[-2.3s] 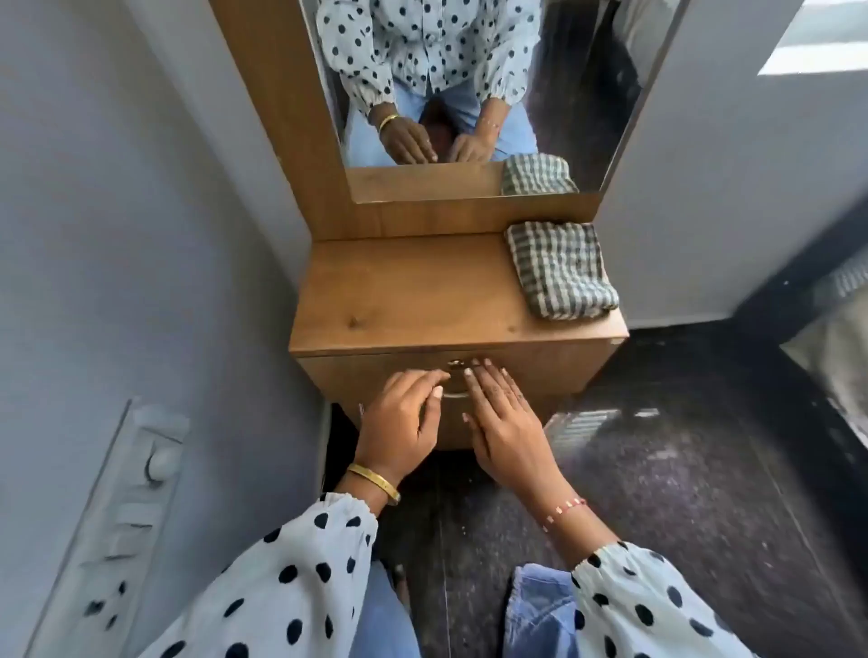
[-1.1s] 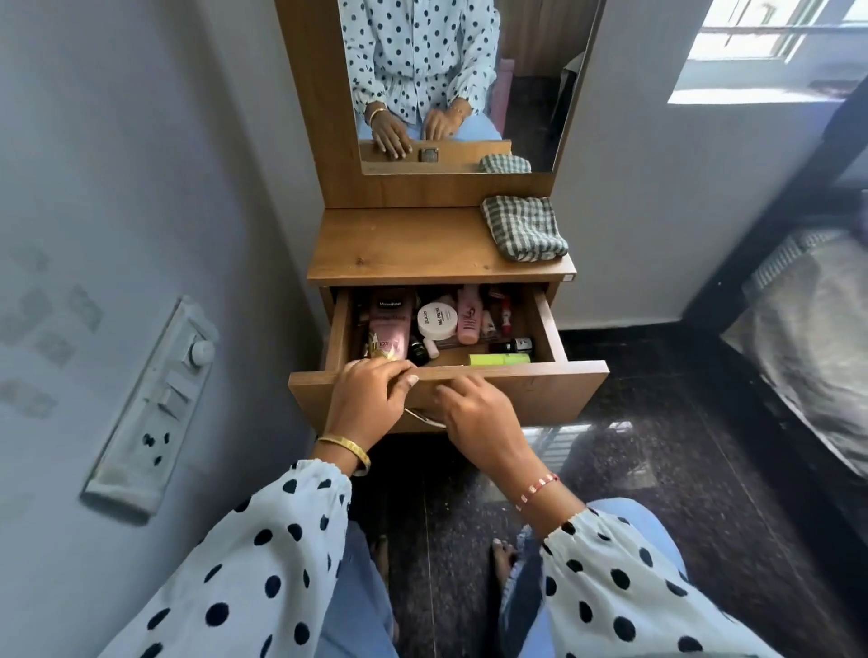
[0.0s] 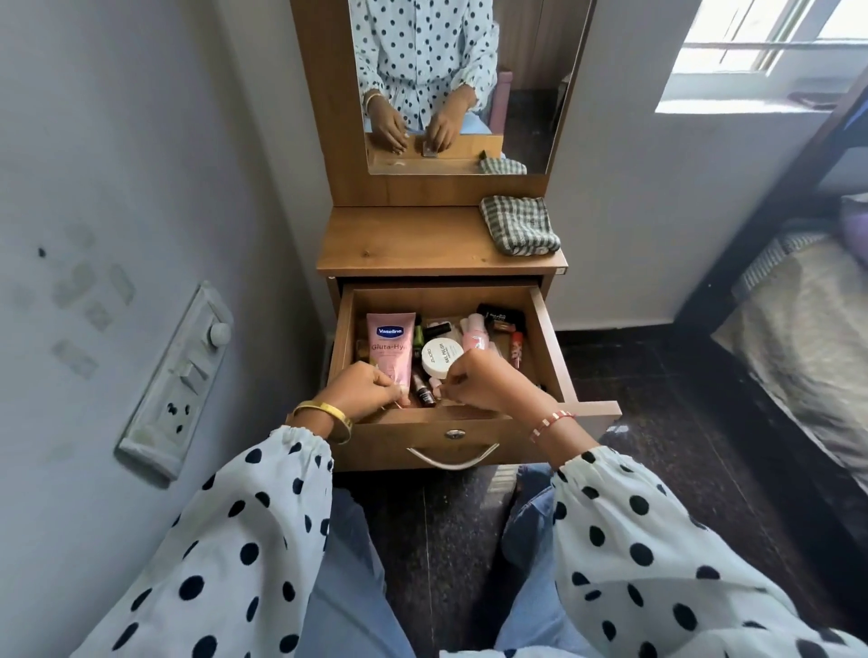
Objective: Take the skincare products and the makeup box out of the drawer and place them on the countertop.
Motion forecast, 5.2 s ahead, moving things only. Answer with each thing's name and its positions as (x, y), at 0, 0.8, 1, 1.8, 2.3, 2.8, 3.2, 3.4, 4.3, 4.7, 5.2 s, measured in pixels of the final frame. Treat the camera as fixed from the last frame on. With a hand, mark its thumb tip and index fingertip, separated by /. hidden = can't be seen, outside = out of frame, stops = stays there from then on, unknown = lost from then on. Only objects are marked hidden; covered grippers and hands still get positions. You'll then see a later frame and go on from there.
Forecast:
pink Vaseline tube: (391, 353) (395, 358) (399, 343) (363, 237) stops
small pink bottle: (475, 335) (469, 343) (457, 333) (408, 228) stops
round white jar: (441, 357) (441, 357) (441, 357) (441, 357) (441, 357) (441, 357) (436, 357) (438, 359) (430, 345) (428, 345) (420, 343)
clear box of pink nails: hidden hidden hidden (453, 287) (453, 287) (453, 287) (453, 287) (453, 287) (455, 323) stops
left hand: (405, 389)/(406, 401) (406, 366)/(380, 352) (404, 355)/(375, 328) (367, 227)/(352, 226) (370, 213)/(355, 222) (398, 244)/(409, 246) (411, 327)/(419, 327) (414, 331)/(419, 333) (416, 341)/(422, 343) (416, 340)/(420, 343) (409, 340)/(414, 340)
right hand: (443, 387)/(454, 390) (466, 353)/(481, 350) (451, 345)/(464, 339) (404, 209)/(416, 228) (398, 212)/(413, 222) (435, 251)/(436, 264) (435, 359)/(449, 346) (433, 363)/(449, 345) (456, 355)/(487, 354) (461, 350)/(498, 342) (468, 335)/(474, 338)

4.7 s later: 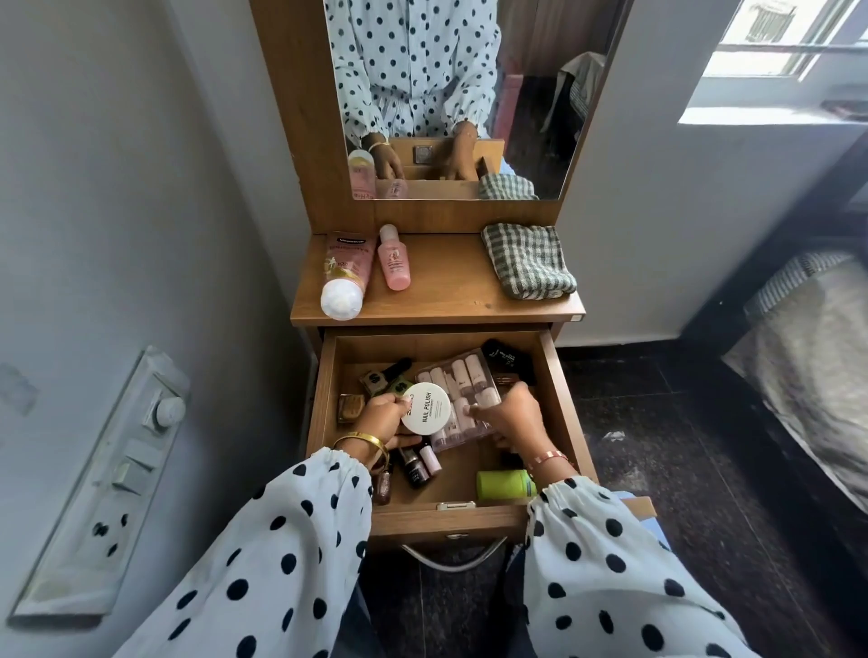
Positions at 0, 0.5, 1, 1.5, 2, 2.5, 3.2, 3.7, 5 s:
round white jar: (425, 408) (415, 408) (413, 370) (412, 304) (416, 290) (420, 284) (428, 275) (447, 244) (448, 235)
clear box of pink nails: (457, 399) (459, 406) (474, 373) (472, 303) (461, 286) (455, 272) (451, 257) stops
left hand: (410, 401)/(414, 399) (402, 401)/(407, 401) (397, 366)/(411, 371) (401, 302)/(402, 307) (405, 288)/(400, 296) (408, 286)/(404, 291) (417, 276)/(415, 279) (429, 259)/(427, 243) (379, 383)/(397, 381)
right hand: (462, 409)/(503, 395) (471, 398)/(477, 398) (495, 367)/(494, 367) (487, 308)/(485, 313) (467, 327)/(478, 310) (468, 310)/(467, 310) (437, 267)/(442, 256) (452, 245)/(463, 241) (432, 413)/(442, 412)

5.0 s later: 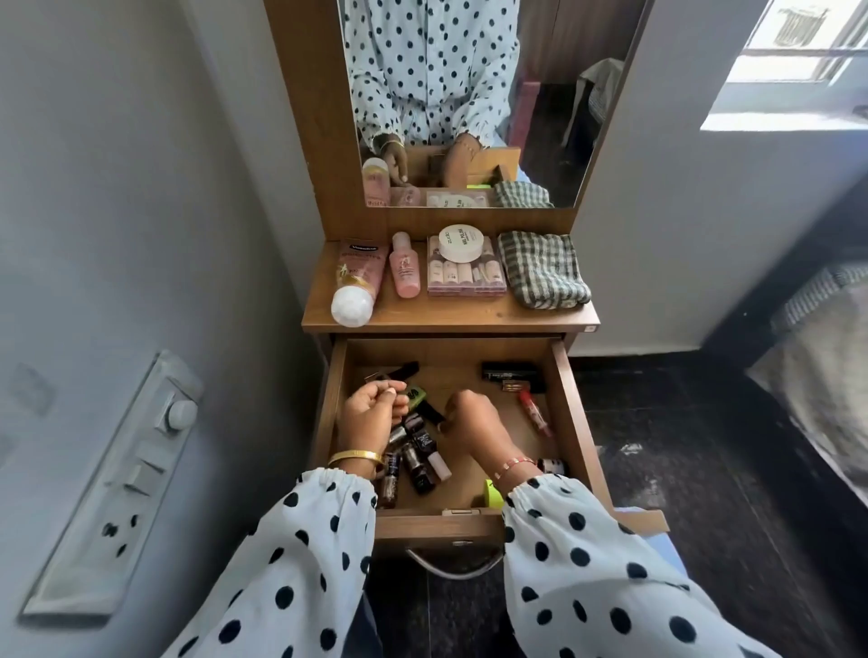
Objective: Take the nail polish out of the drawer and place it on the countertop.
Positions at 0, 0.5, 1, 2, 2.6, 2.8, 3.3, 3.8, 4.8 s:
green nail polish bottle: (420, 403) (417, 398) (386, 381) (407, 367) (465, 295) (469, 293) (477, 293) stops
beige nail polish bottle: (393, 377) (393, 377) (399, 372) (425, 339) (499, 291) stops
lime green cylindrical container: (495, 494) (495, 494) (495, 494) (495, 494) (495, 494) (495, 494) (495, 494) (495, 494) (511, 484)
left hand: (388, 390)/(406, 389) (401, 403)/(410, 382) (382, 384)/(374, 371) (400, 358)/(391, 347) (463, 285)/(454, 280) (466, 281)/(457, 272) (472, 286)/(462, 272) (454, 341)/(468, 333) (444, 396)/(458, 393)
right hand: (441, 423)/(451, 421) (437, 397)/(443, 397) (417, 363)/(412, 370) (437, 325)/(439, 317) (501, 255)/(512, 261) (497, 256)/(516, 263) (500, 266)/(512, 253) (520, 340)/(519, 348) (492, 471)/(477, 444)

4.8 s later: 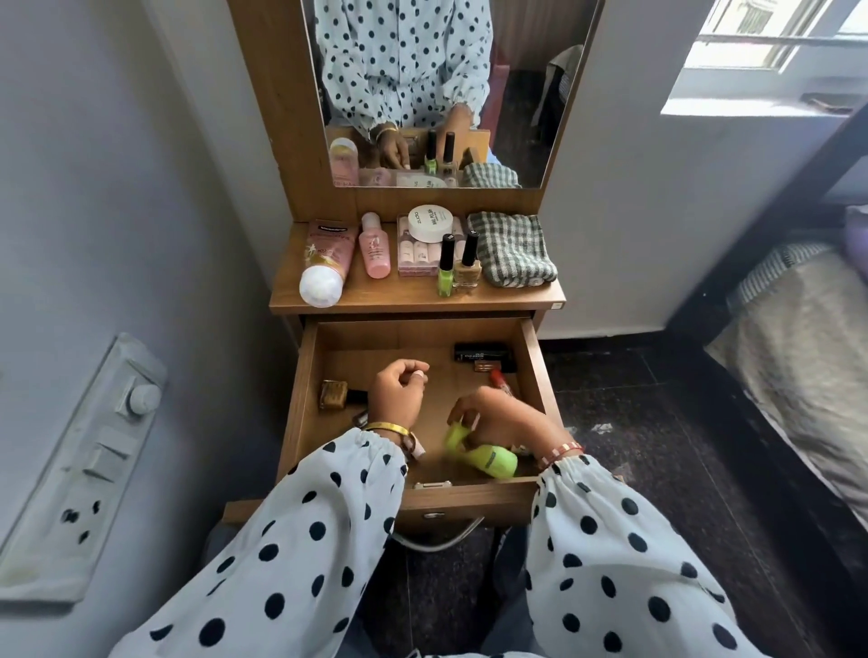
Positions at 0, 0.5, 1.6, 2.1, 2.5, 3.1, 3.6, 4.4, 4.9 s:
lime green cylindrical container: (481, 454) (424, 387) (378, 370) (371, 277) (374, 266) (398, 255) stops
dark nail polish with pale pink cap: (416, 446) (416, 446) (403, 406) (415, 275) (404, 225) (422, 230) stops
dark nail polish with shiny black cap: (395, 448) (395, 448) (395, 448) (395, 448) (395, 448) (395, 448) (395, 448) (397, 447) (411, 412)
left hand: (417, 374)/(430, 370) (421, 384)/(416, 364) (386, 366)/(360, 347) (385, 278)/(354, 253) (389, 279)/(364, 245) (410, 270)/(384, 237) (371, 274)/(370, 256) (369, 375)/(384, 372) (375, 417)/(375, 397)
right hand: (464, 445)/(449, 420) (421, 372)/(429, 352) (416, 399)/(428, 405) (437, 253)/(432, 250) (421, 196)/(409, 196) (432, 199)/(422, 195) (433, 185)/(428, 184) (393, 433)/(407, 426) (413, 419)/(421, 420)

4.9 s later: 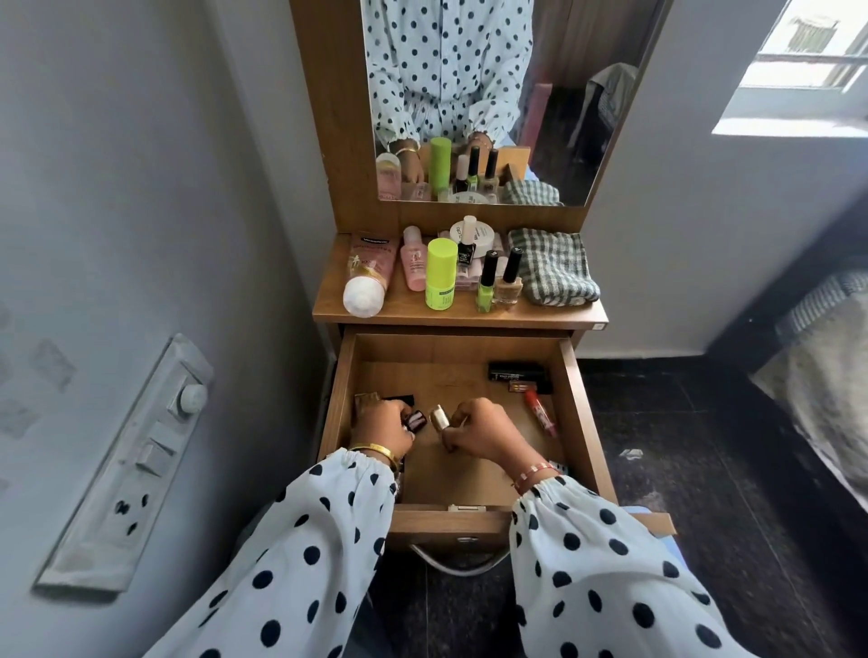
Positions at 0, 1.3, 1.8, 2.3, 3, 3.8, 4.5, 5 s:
dark nail polish with shiny black cap: (445, 426) (458, 317) (448, 250) (393, 243) (336, 266) stops
silvery nail polish with dark printed cap: (411, 423) (414, 321) (410, 278) (327, 264) (318, 280) (333, 277) (326, 280) (324, 278)
left hand: (408, 429)/(408, 408) (422, 327)/(402, 299) (418, 289)/(407, 259) (339, 278)/(321, 247) (318, 291)/(312, 263) (341, 291)/(328, 257) (329, 287)/(326, 265) (335, 285)/(312, 254)
right hand: (447, 434)/(454, 435) (455, 318)/(470, 300) (451, 256)/(442, 230) (404, 241)/(389, 221) (343, 251)/(328, 241) (364, 246)/(348, 229) (356, 250)/(344, 239) (351, 253)/(341, 236)

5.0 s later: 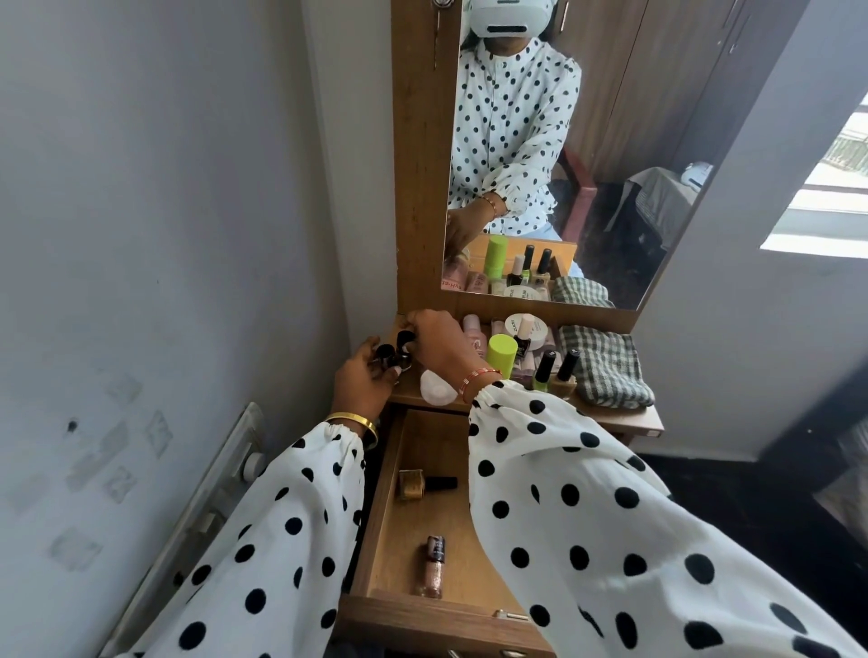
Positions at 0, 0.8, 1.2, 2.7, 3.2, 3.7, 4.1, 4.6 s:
gold nail polish bottle: (419, 484) (419, 484) (432, 483) (451, 476) (458, 462) (484, 348) (486, 305) (496, 306)
black cosmetic tube: (570, 477) (570, 477) (570, 477) (555, 475) (530, 466) (565, 351) (578, 306) (569, 328)
left hand: (397, 369)/(378, 337) (396, 419)/(404, 406) (427, 473)/(439, 444) (454, 473)/(451, 455) (460, 460)/(455, 443) (486, 339)/(475, 321) (491, 292)/(484, 280) (502, 298)/(496, 284)
right hand: (415, 341)/(406, 323) (437, 410)/(433, 398) (448, 486)/(436, 465) (555, 466)/(548, 463) (514, 451)/(522, 435) (560, 324)/(560, 309) (563, 293)/(576, 279) (552, 326)/(557, 309)

